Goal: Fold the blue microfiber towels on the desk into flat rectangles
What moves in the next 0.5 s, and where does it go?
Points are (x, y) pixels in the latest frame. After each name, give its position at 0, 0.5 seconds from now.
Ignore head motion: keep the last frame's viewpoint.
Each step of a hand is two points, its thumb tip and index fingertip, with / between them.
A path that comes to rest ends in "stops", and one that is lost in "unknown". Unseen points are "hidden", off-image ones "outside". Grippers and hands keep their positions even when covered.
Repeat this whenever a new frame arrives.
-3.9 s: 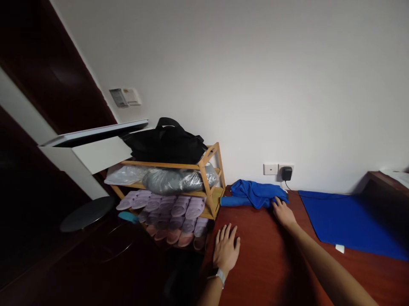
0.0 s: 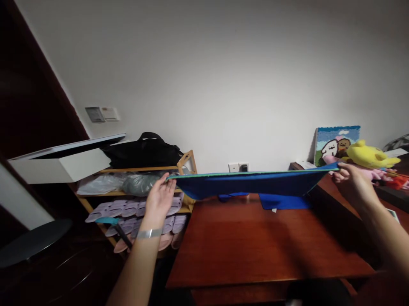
blue towel with green trim: (252, 184) (248, 235)
left hand: (167, 180)/(166, 176) (188, 257)/(185, 259)

